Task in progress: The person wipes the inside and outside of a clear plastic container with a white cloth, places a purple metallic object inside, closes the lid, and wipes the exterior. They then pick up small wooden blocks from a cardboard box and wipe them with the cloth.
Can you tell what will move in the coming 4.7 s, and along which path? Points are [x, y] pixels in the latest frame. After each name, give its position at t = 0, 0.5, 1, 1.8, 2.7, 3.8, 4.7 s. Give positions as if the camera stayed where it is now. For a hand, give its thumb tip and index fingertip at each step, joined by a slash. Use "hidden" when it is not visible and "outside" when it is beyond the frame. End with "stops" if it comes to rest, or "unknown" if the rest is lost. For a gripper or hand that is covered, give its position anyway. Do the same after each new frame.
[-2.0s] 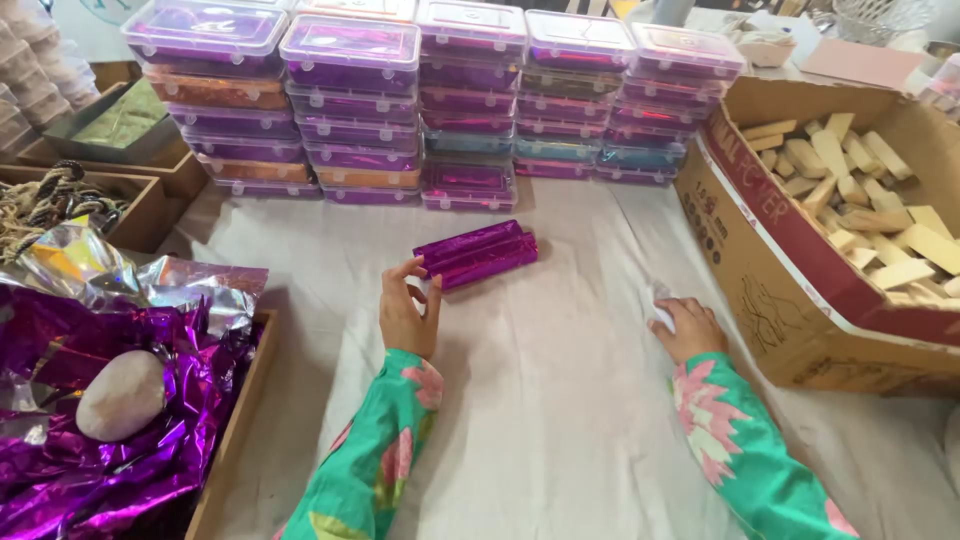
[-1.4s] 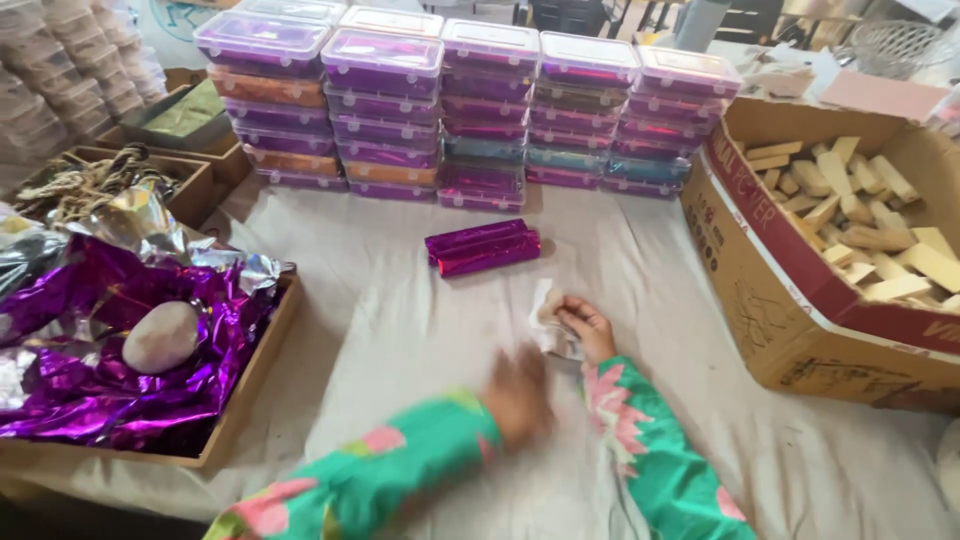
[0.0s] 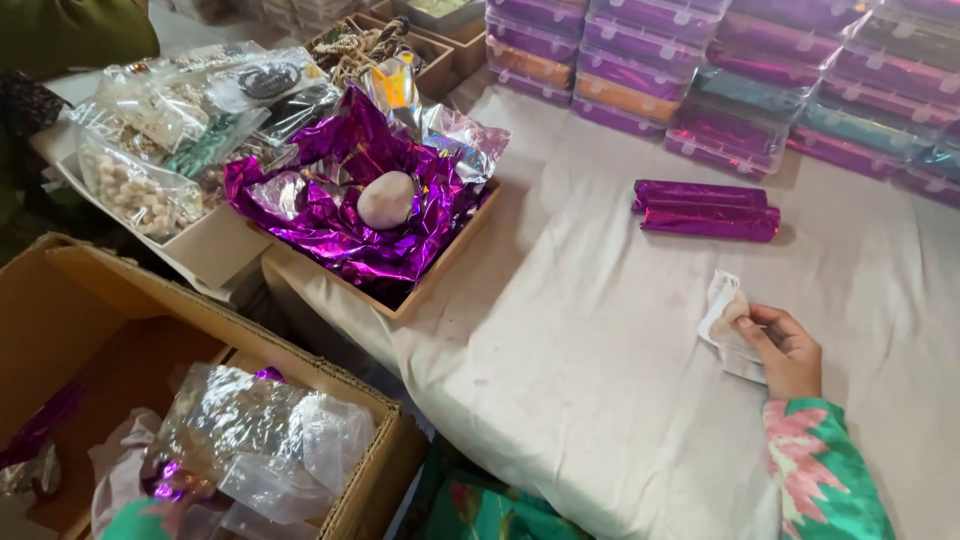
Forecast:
white cloth: [729, 327] [728, 326] [717, 327] [868, 346] [859, 312] [808, 282] [784, 327]
clear plastic container with hinged lid: hidden [280, 504] [114, 329] [692, 352] [737, 351] [810, 304] [810, 304]
right hand: [746, 325]/[745, 310] [736, 327]/[739, 310] [723, 331]/[729, 313] [900, 343]/[915, 339] [874, 338]/[885, 330] [844, 292]/[840, 279] [735, 326]/[766, 334]

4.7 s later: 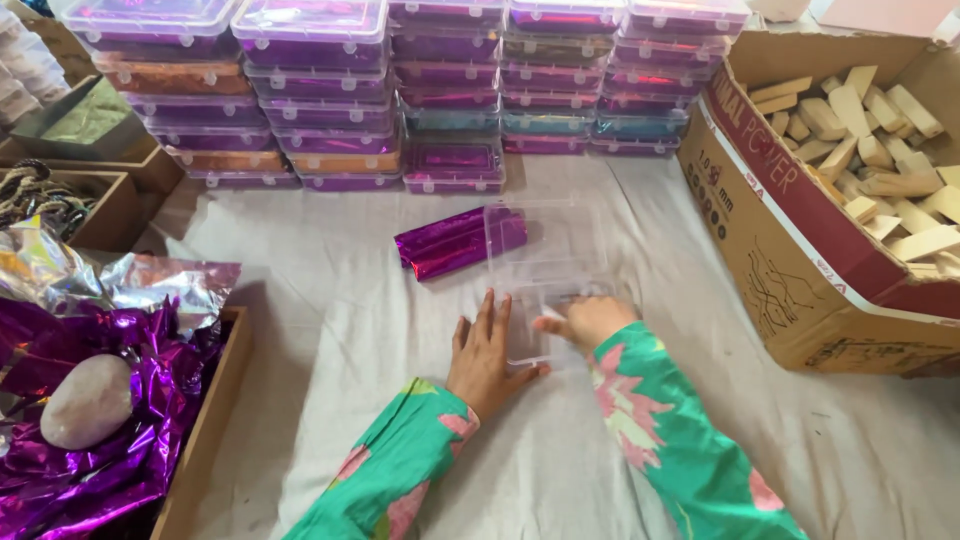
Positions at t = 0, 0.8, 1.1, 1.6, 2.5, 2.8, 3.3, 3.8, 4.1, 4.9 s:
white cloth: [573, 305] [530, 327] [549, 311] [544, 315] [547, 320] [586, 304] [537, 319] [588, 312] [578, 316] [547, 326]
left hand: [545, 370]/[502, 295] [540, 374]/[507, 298] [542, 372]/[507, 301] [535, 367]/[506, 298] [537, 366]/[508, 296] [544, 369]/[506, 295] [524, 363]/[504, 296] [545, 370]/[504, 297] stops
right hand: [538, 326]/[566, 314] [518, 357]/[522, 360] [529, 345]/[518, 325] [515, 363]/[517, 348] [522, 359]/[535, 339] [554, 331]/[561, 320] [509, 379]/[504, 348] [544, 345]/[573, 319] [528, 352]/[579, 349] [562, 310]/[548, 296]

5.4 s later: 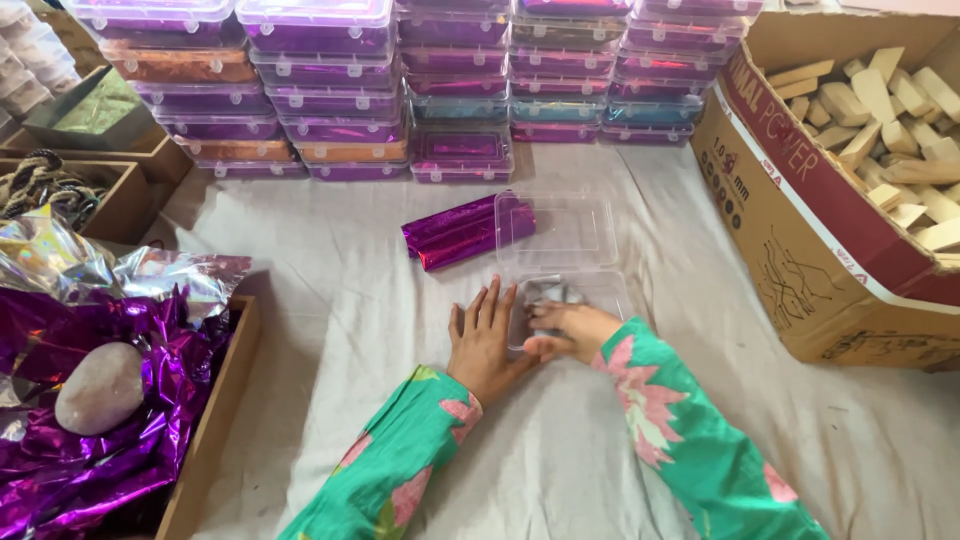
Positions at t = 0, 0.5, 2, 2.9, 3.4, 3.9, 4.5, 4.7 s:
white cloth: [546, 295] [532, 295] [598, 297] [543, 296] [573, 298] [527, 308] [541, 314] [529, 314]
right hand: [530, 355]/[529, 321] [523, 348]/[517, 322] [544, 333]/[592, 319] [527, 349]/[533, 319] [545, 329]/[567, 315] [512, 341]/[521, 331] [530, 348]/[550, 341] [520, 356]/[525, 337]

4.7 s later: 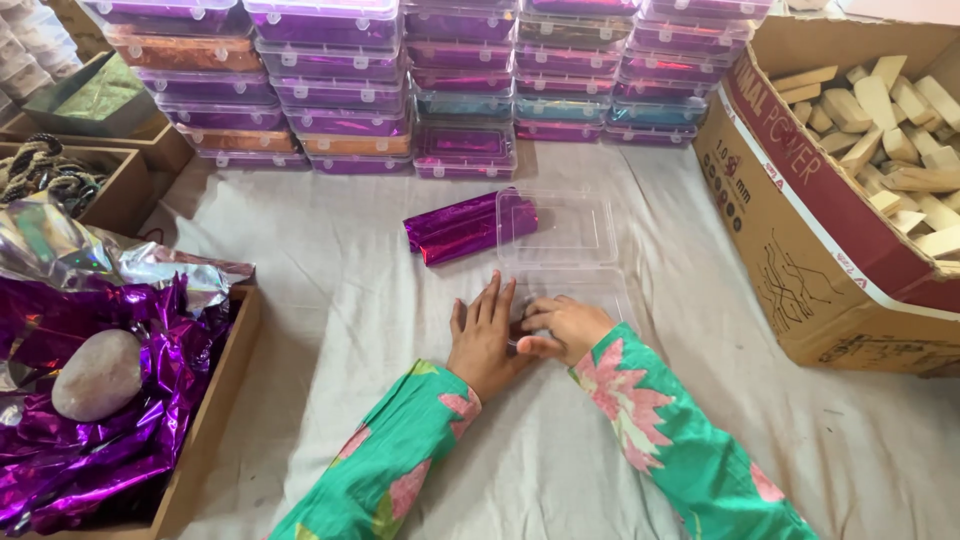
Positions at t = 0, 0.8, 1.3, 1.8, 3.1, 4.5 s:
white cloth: [528, 310] [542, 298] [565, 288] [582, 311] [582, 287] [595, 285]
right hand: [519, 353]/[524, 334] [526, 346]/[524, 342] [527, 333]/[521, 304] [564, 302]/[580, 316] [551, 318]/[570, 307] [565, 309]/[594, 302]

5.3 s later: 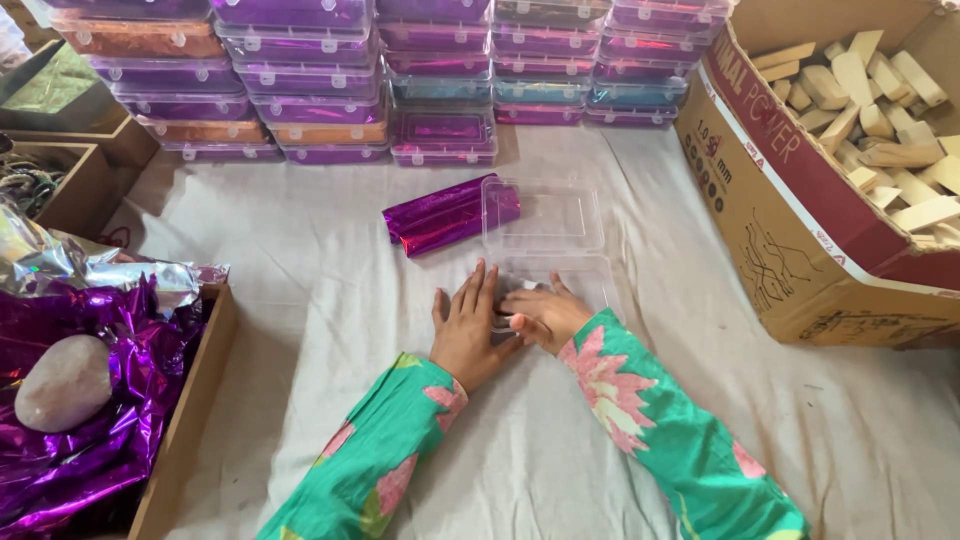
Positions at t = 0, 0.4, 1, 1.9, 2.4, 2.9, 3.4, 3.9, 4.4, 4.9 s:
white cloth: [528, 291] [575, 271] [548, 276] [509, 283] [511, 277] [572, 270] [562, 301] [564, 269] [686, 277] [686, 277]
right hand: [517, 324]/[500, 308] [538, 299]/[559, 282] [510, 309]/[533, 319] [503, 332]/[504, 311] [498, 348]/[497, 304] [537, 341]/[564, 273] [524, 335]/[546, 318] [598, 243]/[587, 218] [684, 238]/[688, 198] [523, 285]/[520, 251]

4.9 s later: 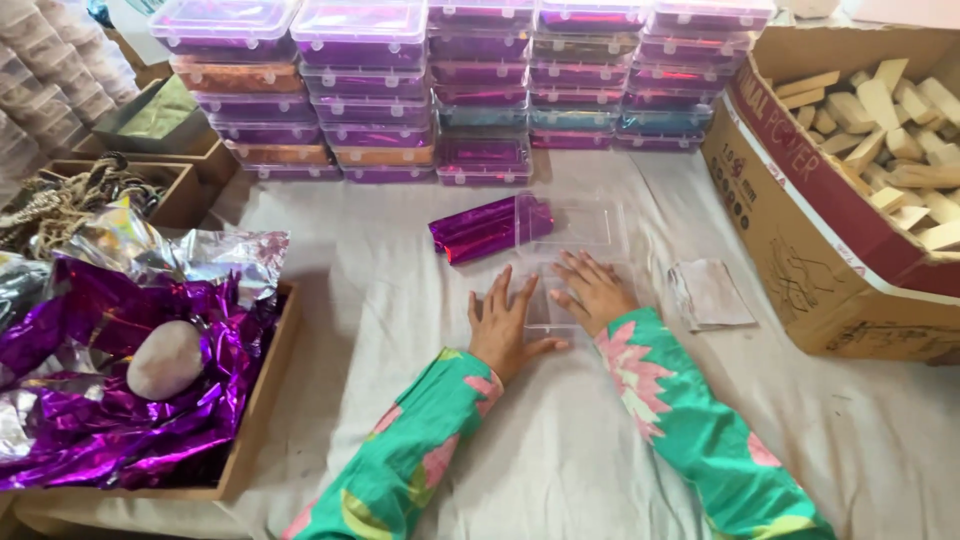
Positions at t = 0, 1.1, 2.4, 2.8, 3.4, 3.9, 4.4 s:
purple foil-wrapped bar: [499, 237] [493, 214] [613, 230] [575, 293] [575, 309] [582, 314] [591, 317]
left hand: [563, 346]/[531, 274] [485, 235]/[458, 196] [590, 226]/[560, 187] [546, 201]/[533, 173] [564, 269]/[562, 230] [565, 284]/[562, 253] [571, 302]/[571, 298]
right hand: [556, 297]/[554, 266] [554, 301]/[555, 270] [622, 240]/[622, 206] [589, 315]/[574, 253] [585, 329]/[568, 283] [601, 311]/[589, 278] [626, 312]/[612, 283]

